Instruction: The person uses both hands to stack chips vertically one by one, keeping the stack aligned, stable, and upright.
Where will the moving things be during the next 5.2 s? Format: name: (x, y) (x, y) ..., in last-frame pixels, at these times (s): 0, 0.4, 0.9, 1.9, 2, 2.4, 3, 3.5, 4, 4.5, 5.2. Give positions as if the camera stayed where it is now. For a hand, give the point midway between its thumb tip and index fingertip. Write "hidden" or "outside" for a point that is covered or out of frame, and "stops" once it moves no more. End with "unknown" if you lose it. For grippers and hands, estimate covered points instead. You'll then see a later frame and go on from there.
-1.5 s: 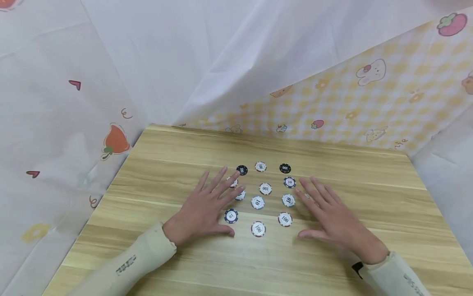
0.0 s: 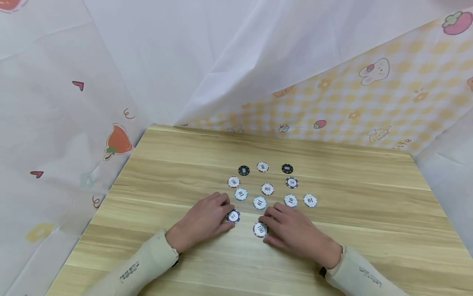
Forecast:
blue-edged 10 poker chip: (234, 216) (234, 217) (234, 216) (242, 219) (244, 220) (246, 220) (245, 220) hidden hidden hidden hidden
white 100 poker chip: (260, 229) (260, 230) (260, 228) (261, 223) (260, 222) (258, 221) (252, 220) (249, 219) stops
left hand: (231, 219) (231, 219) (232, 219) (240, 222) (240, 222) (243, 222) (241, 223) (237, 223) stops
right hand: (258, 231) (256, 231) (257, 231) (258, 225) (258, 224) (255, 223) (249, 222) (245, 221) (244, 221) (243, 221) (250, 220)

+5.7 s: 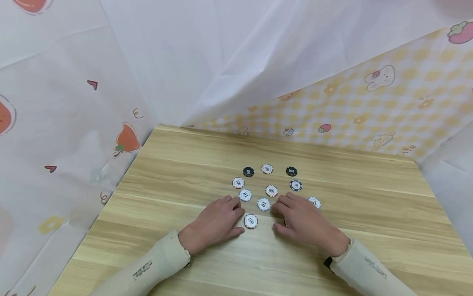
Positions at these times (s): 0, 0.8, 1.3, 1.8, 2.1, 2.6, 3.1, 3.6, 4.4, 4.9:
white 100 poker chip: hidden (291, 222) (291, 222) (291, 222) (290, 222) (290, 222) (289, 221) (287, 219) (278, 217) (271, 217)
right hand: (271, 218) (285, 223) (288, 224) (287, 224) (287, 224) (288, 224) (286, 222) (284, 221) (275, 219) (267, 218)

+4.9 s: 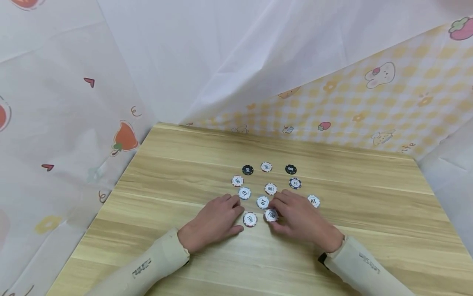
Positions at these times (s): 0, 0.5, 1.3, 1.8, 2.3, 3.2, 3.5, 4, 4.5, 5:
white 100 poker chip: (271, 215) (265, 216) (252, 217) stops
right hand: (267, 216) (260, 217) (248, 219) (246, 220) (246, 221) (276, 214) (288, 211) (294, 206) stops

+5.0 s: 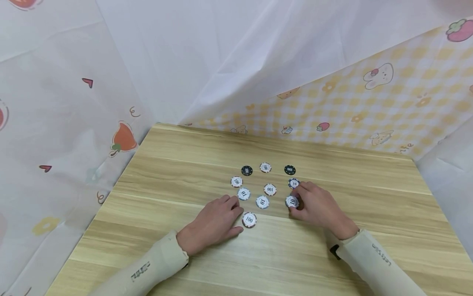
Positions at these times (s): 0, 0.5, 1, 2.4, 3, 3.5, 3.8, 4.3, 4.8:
pale blue 10 poker chip: (292, 201) (289, 203) (282, 206) (265, 215) (260, 216) (253, 218) (250, 219) stops
right hand: (291, 205) (287, 206) (281, 208) (263, 217) (257, 218) (250, 220) (247, 221) (246, 221) (260, 217)

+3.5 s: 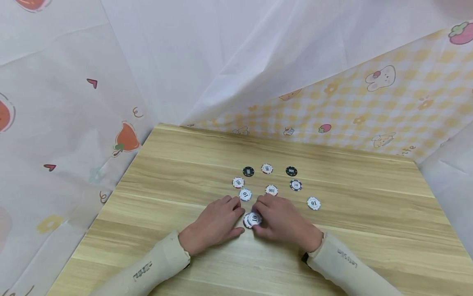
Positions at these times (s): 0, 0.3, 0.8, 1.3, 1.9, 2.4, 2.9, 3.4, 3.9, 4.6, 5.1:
pale blue 10 poker chip: (313, 203) (313, 203) (313, 203) (313, 203) (313, 203) (313, 203) (313, 203) (313, 203) (312, 203) (307, 200) (299, 200)
right hand: (251, 221) (249, 222) (248, 222) (261, 218) (285, 211) (304, 205) (311, 205) (313, 205) (312, 205) (304, 201) (297, 203)

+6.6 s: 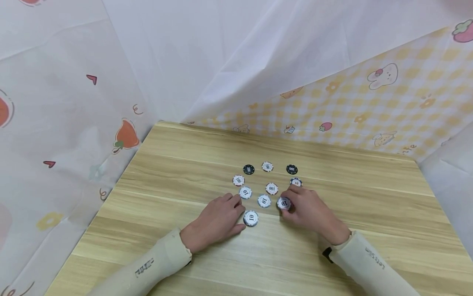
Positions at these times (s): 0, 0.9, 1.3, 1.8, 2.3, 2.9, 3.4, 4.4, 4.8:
pale blue 10 poker chip: (284, 204) (273, 209) (265, 211) (255, 215) (251, 217) stops
right hand: (281, 206) (268, 210) (260, 213) (251, 218) (247, 218) (246, 220) (251, 212) (259, 202) (260, 202)

